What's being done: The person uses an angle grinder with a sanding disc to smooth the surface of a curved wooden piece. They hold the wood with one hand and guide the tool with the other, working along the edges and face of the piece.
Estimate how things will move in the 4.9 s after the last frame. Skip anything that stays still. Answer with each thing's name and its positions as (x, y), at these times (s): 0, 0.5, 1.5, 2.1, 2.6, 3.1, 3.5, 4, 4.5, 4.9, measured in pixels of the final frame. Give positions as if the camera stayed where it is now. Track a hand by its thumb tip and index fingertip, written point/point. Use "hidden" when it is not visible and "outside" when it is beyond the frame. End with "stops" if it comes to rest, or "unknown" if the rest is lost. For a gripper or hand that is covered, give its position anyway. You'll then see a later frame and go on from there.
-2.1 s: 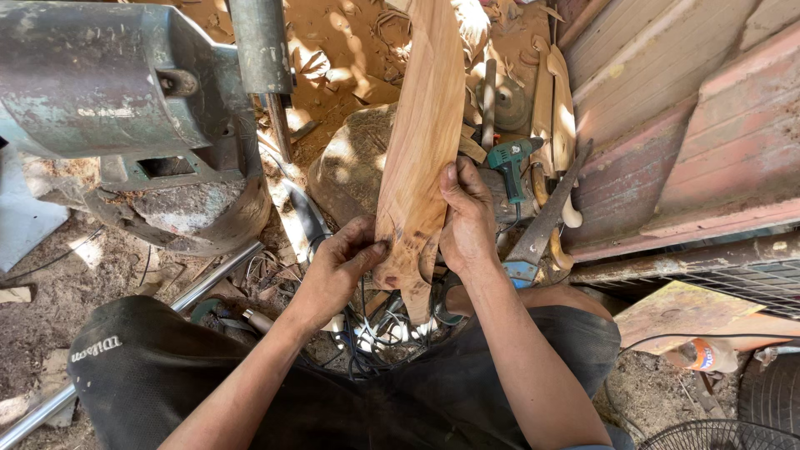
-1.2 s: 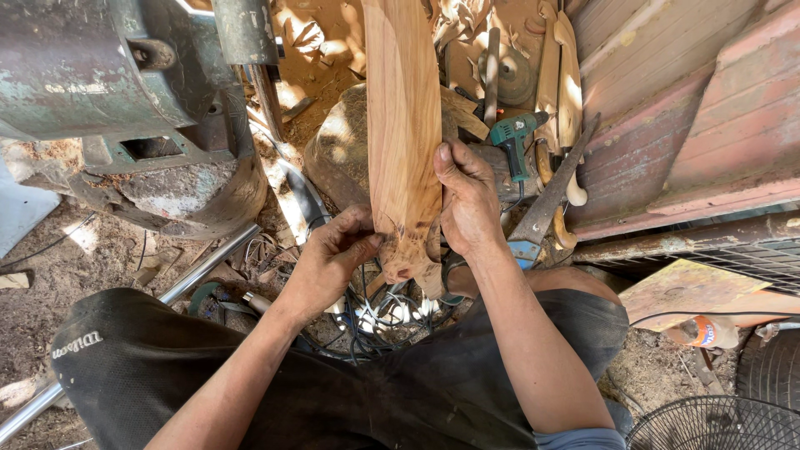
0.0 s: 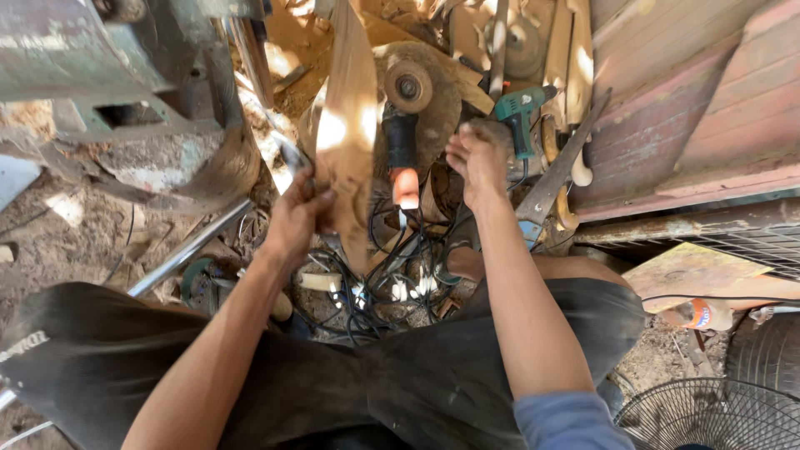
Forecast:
curved blade-shaped wooden piece: (348, 135) (338, 134) (361, 122) (361, 122) (364, 108) (381, 160) (347, 189) (341, 176) (333, 171) (332, 171)
black and orange angle grinder with sanding disc: (401, 140) (401, 140) (505, 178) (482, 173) (491, 160) (482, 195) (413, 251) (372, 256) stops
left hand: (326, 196)/(321, 169) (327, 195)/(321, 176) (480, 275)/(473, 236) (423, 268)/(449, 237) (325, 75)/(346, 44) (306, 174)/(303, 170) (282, 226)/(296, 229) (277, 223)/(283, 220) (282, 219)/(299, 223) (280, 218)/(299, 220)
right hand: (463, 131)/(459, 132) (383, 158)/(400, 154) (512, 189)/(487, 157) (480, 170)/(466, 170) (481, 171)/(477, 167) (471, 201)/(467, 196) (397, 272)/(402, 246) (356, 280)/(367, 249) (353, 283)/(365, 243) (350, 284)/(363, 247)

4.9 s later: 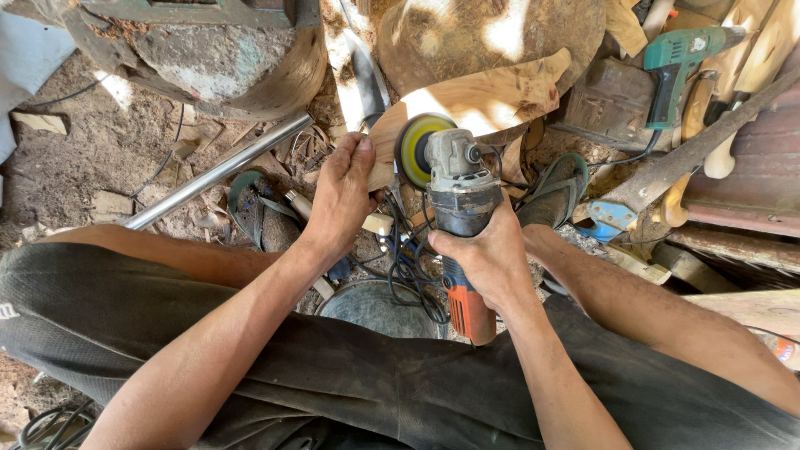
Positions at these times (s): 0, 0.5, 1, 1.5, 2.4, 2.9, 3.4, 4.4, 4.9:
curved blade-shaped wooden piece: (462, 100) (459, 101) (464, 100) (463, 100) (473, 98) (473, 99) (471, 99) (474, 97) (482, 88)
black and orange angle grinder with sanding disc: (464, 215) (462, 214) (469, 212) (463, 214) (477, 207) (465, 209) (459, 212) (466, 212) (475, 203)
left hand: (365, 141)/(383, 147) (365, 142)/(380, 142) (365, 141)/(379, 140) (366, 142)/(380, 142) (365, 142)/(378, 146) (367, 142)/(380, 146) (365, 137)/(381, 144) (363, 141)/(378, 146) (362, 141)/(366, 135)
right hand: (430, 238)/(453, 197) (430, 238)/(450, 198) (436, 235)/(457, 197) (430, 237)/(453, 196) (443, 226)/(464, 192) (432, 231)/(459, 192) (429, 234)/(455, 193) (437, 236)/(466, 195) (445, 220)/(476, 182)

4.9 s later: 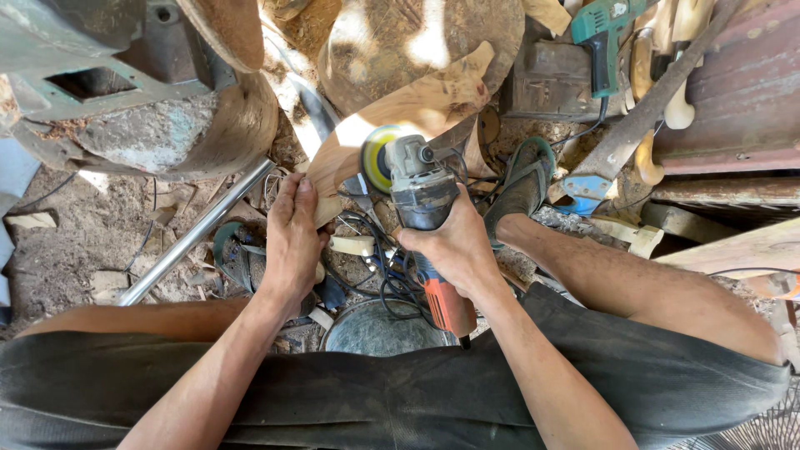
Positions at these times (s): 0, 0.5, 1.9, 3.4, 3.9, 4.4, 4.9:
curved blade-shaped wooden piece: (390, 115) (391, 123) (391, 127) (385, 128) (381, 130) (380, 123) (412, 132)
black and orange angle grinder with sanding disc: (426, 216) (467, 194) (460, 188) (472, 173) (462, 180) (429, 199) (543, 156)
left hand: (305, 183)/(312, 174) (301, 186)/(310, 183) (300, 192)/(307, 186) (295, 193)/(303, 187) (294, 193)/(303, 187) (295, 192)/(307, 187) (355, 230)/(354, 212)
right hand: (400, 239)/(424, 196) (438, 217)/(455, 181) (433, 212)/(454, 174) (446, 192)/(463, 165) (432, 200)/(448, 174) (405, 229)/(417, 197) (510, 161)/(526, 146)

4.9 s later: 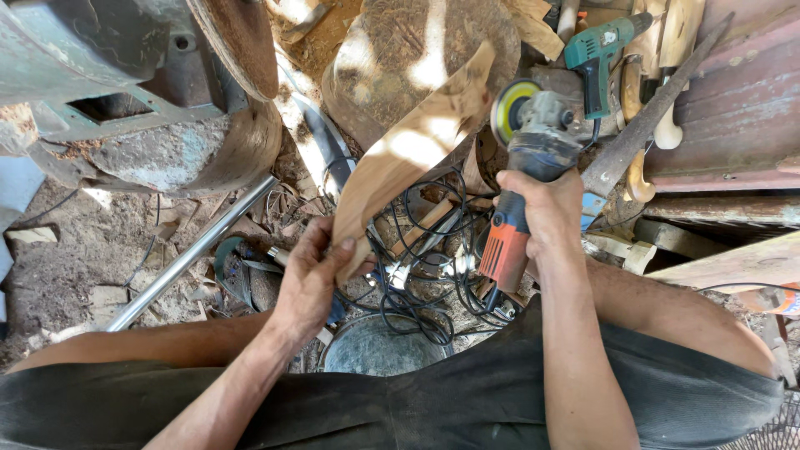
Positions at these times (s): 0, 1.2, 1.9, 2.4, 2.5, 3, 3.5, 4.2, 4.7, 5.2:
curved blade-shaped wooden piece: (406, 150) (376, 153) (369, 151) (372, 156) (375, 155) (361, 141) stops
black and orange angle grinder with sanding disc: (534, 171) (467, 189) (403, 236) (455, 189) (469, 178) (454, 219) (411, 242) (399, 246) (402, 241) (396, 246)
left hand: (352, 246)/(351, 227) (317, 228)/(328, 216) (307, 229)/(319, 217) (308, 229)/(317, 219) (311, 228)/(321, 219) (294, 213)/(309, 199) stops
right hand: (502, 176)/(517, 162) (444, 210)/(455, 182) (388, 270)/(396, 223) (432, 213)/(444, 179) (446, 202)/(462, 169) (428, 235)/(438, 212) (390, 274)/(397, 236) (381, 277)/(391, 236) (384, 272)/(392, 226) (378, 276)/(389, 229)

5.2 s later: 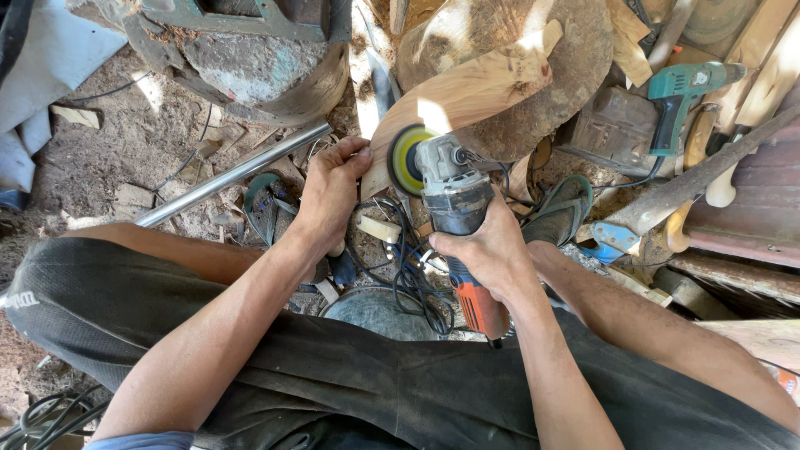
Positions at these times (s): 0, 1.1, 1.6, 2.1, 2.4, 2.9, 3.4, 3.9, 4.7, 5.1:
curved blade-shaped wooden piece: (449, 99) (451, 96) (450, 94) (446, 103) (451, 94) (453, 93) (459, 109) (456, 115) (475, 127) (481, 125)
black and orange angle grinder with sanding disc: (458, 216) (489, 213) (497, 215) (517, 210) (496, 223) (468, 237) (568, 213) (605, 203) (616, 192) (635, 193)
left hand: (367, 151)/(381, 147) (354, 145)/(376, 145) (355, 142)/(367, 135) (367, 139)/(386, 148) (364, 130)/(392, 130) (372, 128)/(393, 126) (377, 157)/(389, 152) (390, 168)/(378, 142) (461, 153)/(429, 130) (481, 149)/(477, 131)
right hand: (433, 240)/(454, 199) (457, 237)/(475, 201) (465, 240)/(483, 201) (486, 226)/(505, 204) (464, 245)/(481, 211) (439, 267)/(458, 213) (531, 223)/(541, 196) (573, 209)/(585, 194) (587, 193)/(596, 187) (602, 194)/(616, 183)

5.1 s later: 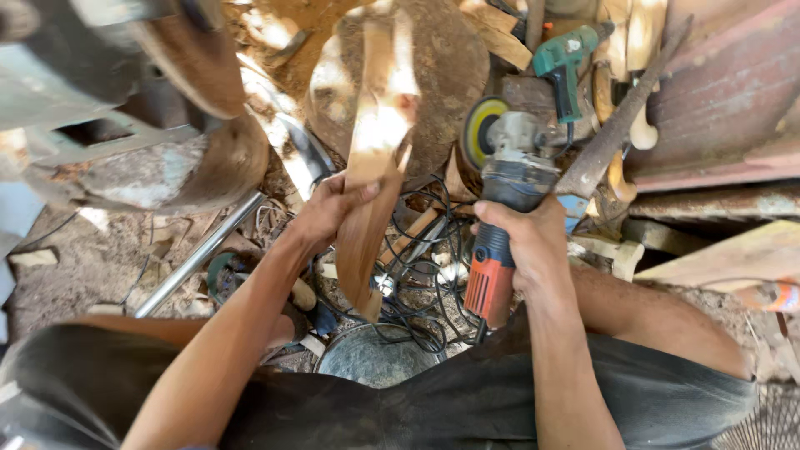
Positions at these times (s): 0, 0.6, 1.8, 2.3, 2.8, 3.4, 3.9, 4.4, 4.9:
curved blade-shaped wooden piece: (375, 169) (100, 362) outside outside outside outside outside outside outside
black and orange angle grinder with sanding disc: (510, 196) (329, 390) outside outside outside outside outside outside outside
left hand: (379, 191)/(377, 173) (55, 370)/(69, 291) outside outside outside outside outside outside outside
right hand: (481, 207)/(495, 191) (294, 427)/(298, 372) outside/(198, 426) outside/(199, 424) outside/(206, 426) outside/(216, 421) outside/(207, 430) outside/(219, 414) outside/(214, 431)

